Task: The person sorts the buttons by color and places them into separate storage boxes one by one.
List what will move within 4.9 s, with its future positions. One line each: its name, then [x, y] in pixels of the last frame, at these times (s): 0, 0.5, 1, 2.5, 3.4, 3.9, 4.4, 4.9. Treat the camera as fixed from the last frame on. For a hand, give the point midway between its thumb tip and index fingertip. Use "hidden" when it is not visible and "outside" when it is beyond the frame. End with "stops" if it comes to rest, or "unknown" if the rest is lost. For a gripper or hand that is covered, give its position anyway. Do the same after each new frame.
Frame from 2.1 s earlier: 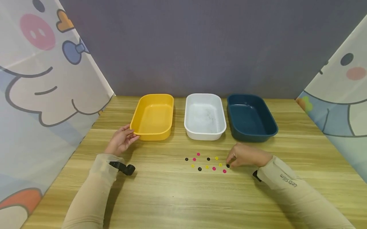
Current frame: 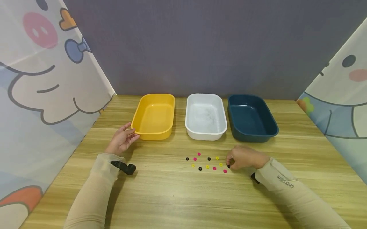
small black button: [229, 166] [229, 166] [229, 166] [221, 146] [201, 137] [189, 130] [177, 124] [170, 118]
right hand: [233, 170] [233, 170] [233, 170] [225, 149] [203, 139] [190, 131] [177, 125] [170, 120]

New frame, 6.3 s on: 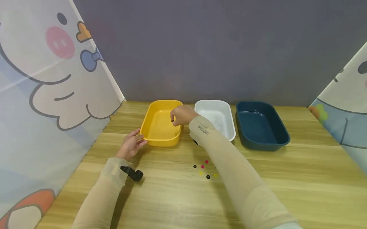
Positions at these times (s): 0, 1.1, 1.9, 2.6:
small black button: [172, 121] [159, 115] [162, 125] [162, 125]
right hand: [172, 123] [160, 117] [165, 122] [184, 143]

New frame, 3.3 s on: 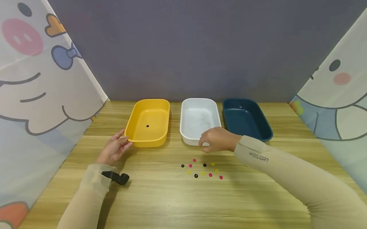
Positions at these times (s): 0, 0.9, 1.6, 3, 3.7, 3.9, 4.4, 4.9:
small black button: [205, 165] [205, 165] [205, 165] [203, 165] [205, 155] [206, 152] [211, 145] [209, 134]

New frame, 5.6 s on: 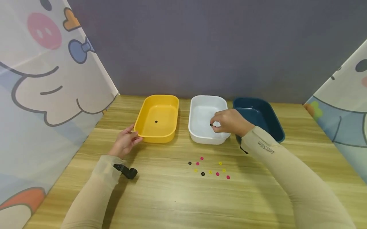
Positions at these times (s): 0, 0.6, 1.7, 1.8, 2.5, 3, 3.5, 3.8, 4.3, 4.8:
small black button: [211, 125] [199, 122] [178, 115] [175, 114] [162, 109] [159, 114] [160, 121] [160, 124] stops
right hand: [214, 127] [200, 124] [178, 116] [175, 115] [160, 111] [159, 116] [160, 121] [161, 120] [158, 134] [188, 165]

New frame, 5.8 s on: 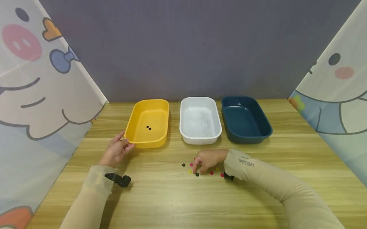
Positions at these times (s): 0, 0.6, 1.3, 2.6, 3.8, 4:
small black button: [197, 174] [197, 174] [198, 174] [198, 174] [197, 162] [195, 158]
right hand: [198, 177] [199, 178] [199, 178] [201, 177] [201, 164] [198, 160]

